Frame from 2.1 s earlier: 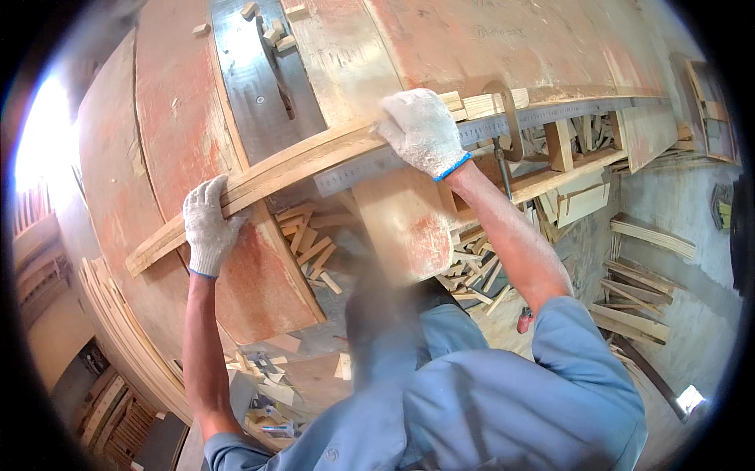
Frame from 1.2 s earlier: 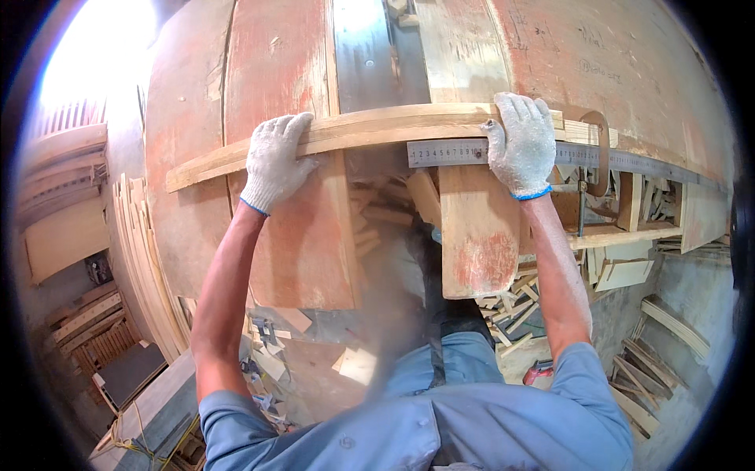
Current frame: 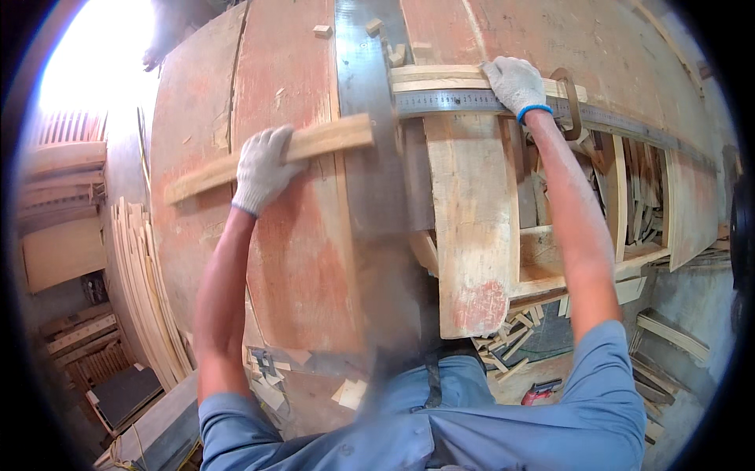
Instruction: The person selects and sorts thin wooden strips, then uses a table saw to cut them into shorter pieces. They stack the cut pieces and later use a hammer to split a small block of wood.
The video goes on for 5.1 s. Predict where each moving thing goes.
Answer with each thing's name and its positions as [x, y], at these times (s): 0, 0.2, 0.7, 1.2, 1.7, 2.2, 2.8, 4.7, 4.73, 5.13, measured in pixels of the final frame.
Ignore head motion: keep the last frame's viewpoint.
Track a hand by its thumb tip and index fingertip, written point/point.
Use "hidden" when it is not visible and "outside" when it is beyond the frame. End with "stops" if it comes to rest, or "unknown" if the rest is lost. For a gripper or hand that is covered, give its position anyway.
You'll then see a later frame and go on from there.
bundle of wooden strips: [271, 155] [261, 168] [258, 163] [287, 164] [284, 163] [313, 146] [397, 131] [397, 83] [397, 79] [387, 48]
short cut bundle of wooden strips: [466, 78] [464, 81] [474, 157] [467, 129] [518, 141] hidden hidden hidden hidden hidden
sliding saw carriage with ruler fence: [543, 165] [540, 163] [544, 217] [547, 201] [547, 201] [547, 201] [547, 201] [539, 148] [538, 143] [530, 111]
left hand: [300, 161]/[289, 128] [289, 179]/[276, 145] [287, 173]/[278, 135] [319, 180]/[316, 137] [317, 177]/[314, 130] [302, 174]/[290, 133] [318, 168]/[311, 123] [291, 120]/[286, 90] [291, 117]/[285, 86] [292, 88]/[286, 60]
right hand: [482, 64]/[496, 72] [481, 62]/[499, 73] [493, 133]/[512, 143] [476, 136]/[495, 114] [545, 193]/[567, 172] [538, 245]/[557, 213] [505, 136]/[502, 104] [478, 72]/[485, 68] [477, 68]/[483, 64] [465, 35]/[471, 37]

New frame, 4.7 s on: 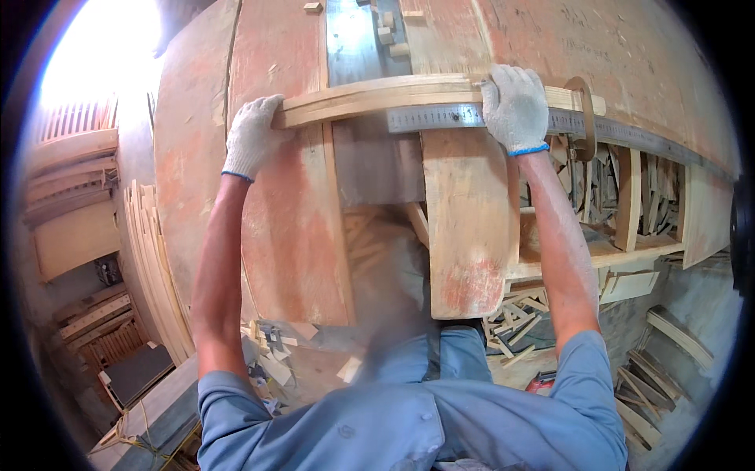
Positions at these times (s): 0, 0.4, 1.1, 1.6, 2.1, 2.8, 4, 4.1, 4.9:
bundle of wooden strips: [395, 92] [387, 54] [286, 187] [324, 222] [316, 157] [301, 168] [475, 158] [471, 164] [481, 164]
short cut bundle of wooden strips: hidden hidden [469, 87] [480, 169] [467, 127] [537, 329] hidden hidden hidden
sliding saw carriage with ruler fence: [545, 174] [541, 136] [547, 167] [556, 229] [553, 227] [553, 227] [553, 227] [553, 227] [546, 214]
left hand: [287, 130]/[279, 97] [288, 97]/[280, 66] [261, 218]/[250, 184] [284, 225]/[284, 192] [284, 185]/[277, 148] [303, 182]/[286, 150] [473, 173]/[469, 153] [479, 175]/[470, 159] [510, 179]/[501, 157]
right hand: [486, 81]/[494, 76] [475, 39]/[483, 40] [493, 71]/[509, 78] [506, 143]/[521, 152] [487, 153]/[507, 133] [550, 336]/[564, 317] [535, 185]/[543, 167] [525, 163]/[531, 144] [623, 161]/[621, 157]

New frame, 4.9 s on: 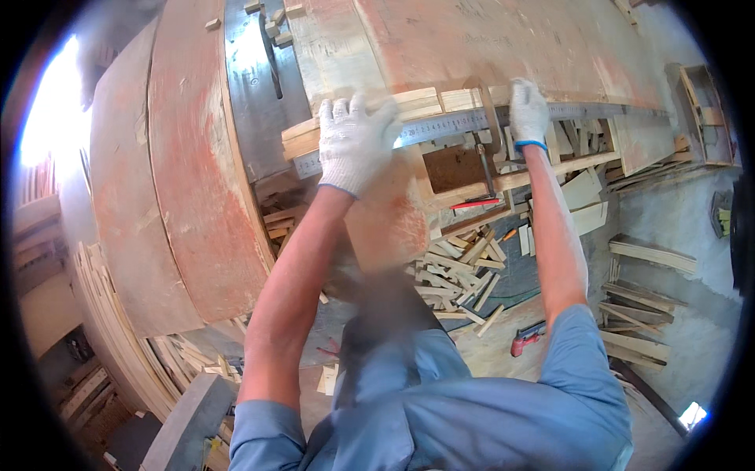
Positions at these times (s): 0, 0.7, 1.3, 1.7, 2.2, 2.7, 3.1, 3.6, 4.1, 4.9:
bundle of wooden strips: [363, 118] [353, 113] [367, 88] [372, 71] [389, 133] [398, 160] [399, 152] [498, 281] hidden hidden
sliding saw carriage with ruler fence: [454, 159] [443, 159] [440, 146] [440, 133] [451, 177] [454, 193] [450, 185] stops
left hand: [394, 122]/[382, 107] [404, 104]/[385, 98] [409, 81]/[393, 79] [409, 67]/[393, 66] [420, 123]/[402, 123] [431, 151]/[402, 142] [433, 160]/[416, 139] [523, 276]/[527, 249] [361, 292]/[363, 289] [356, 215]/[355, 198]
right hand: [514, 83]/[513, 83] [507, 83]/[501, 79] [499, 66]/[496, 62] [489, 56]/[491, 57] [501, 111]/[501, 113] [506, 133]/[505, 133] [514, 148]/[516, 140] [509, 295]/[497, 283] [396, 345]/[398, 342] [417, 351]/[408, 350]

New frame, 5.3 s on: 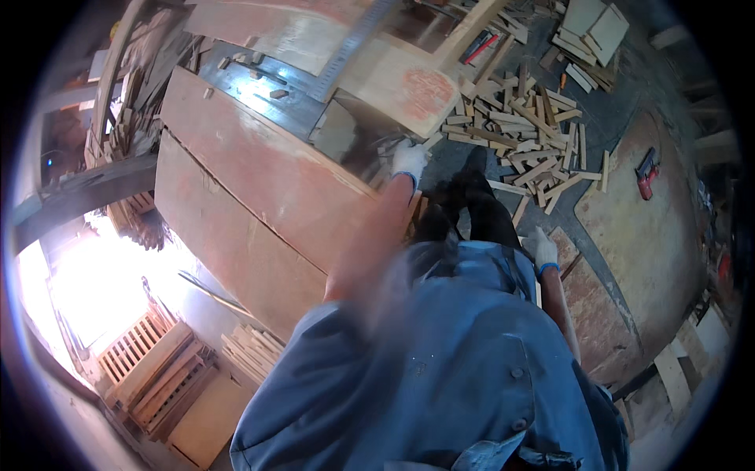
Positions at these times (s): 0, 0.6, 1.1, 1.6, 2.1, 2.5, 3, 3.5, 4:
left hand: [419, 151]/[419, 146] [422, 140]/[418, 131] [433, 127]/[427, 111] [433, 123]/[428, 108] [430, 109]/[428, 94] [436, 178]/[438, 169] [560, 323]/[553, 319] [572, 357]/[571, 350] [587, 408]/[587, 402]
right hand: [532, 231]/[530, 233] [512, 279]/[502, 280] [494, 290]/[490, 288] [515, 308]/[504, 305] [446, 326]/[442, 325] [448, 333]/[439, 328] [472, 380]/[470, 375] [475, 373]/[474, 371] [511, 410]/[508, 407]

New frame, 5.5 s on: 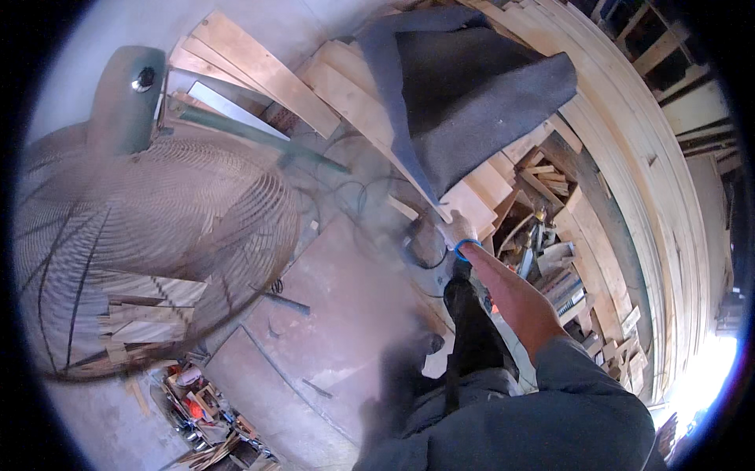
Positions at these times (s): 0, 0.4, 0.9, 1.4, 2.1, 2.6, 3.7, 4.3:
dark grey felt mat: [466, 94] [469, 98] [494, 137] [547, 199] [697, 150] [680, 169] [546, 164] [584, 216]
wide pale wooden plank: [366, 124] [366, 124] [366, 124] [366, 124] [366, 124] [366, 124] [366, 124] [409, 169]
left hand: [376, 404]/[373, 401] [398, 384]/[391, 377] [436, 262]/[441, 257] [484, 265]/[487, 271] [420, 299]/[418, 304] [430, 294]/[433, 298] [456, 245]/[451, 246] [445, 224]/[443, 224]
right hand: [439, 227]/[448, 220] [425, 191]/[433, 193] [535, 304]/[542, 311] [501, 367]/[517, 362] [708, 276]/[715, 275] [645, 324]/[646, 321] [512, 201]/[517, 203] [575, 383]/[578, 386]

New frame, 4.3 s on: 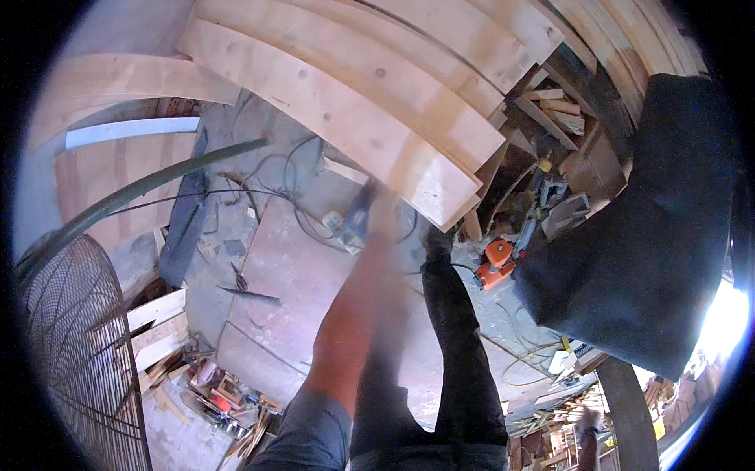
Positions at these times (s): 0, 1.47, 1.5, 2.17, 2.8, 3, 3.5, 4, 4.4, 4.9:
wide pale wooden plank: [342, 118] [319, 183] [320, 181] [344, 116] [344, 116] [344, 116] [344, 116] [344, 116] [344, 116] hidden
left hand: [401, 198]/[400, 195] [382, 211]/[402, 205] [387, 215]/[406, 209] [408, 244]/[415, 240] [411, 315]/[416, 312] [407, 320]/[412, 321] [324, 366]/[322, 360] [323, 374]/[317, 371] [398, 431]/[393, 424] [454, 442]/[453, 436]
right hand: [576, 384]/[579, 385] [444, 282]/[449, 283] [447, 283]/[452, 286] [573, 85]/[576, 88] [467, 332]/[469, 332] [472, 342]/[466, 350] [392, 405]/[390, 404] [358, 426]/[350, 422] [384, 425]/[376, 421] [397, 436]/[390, 433]

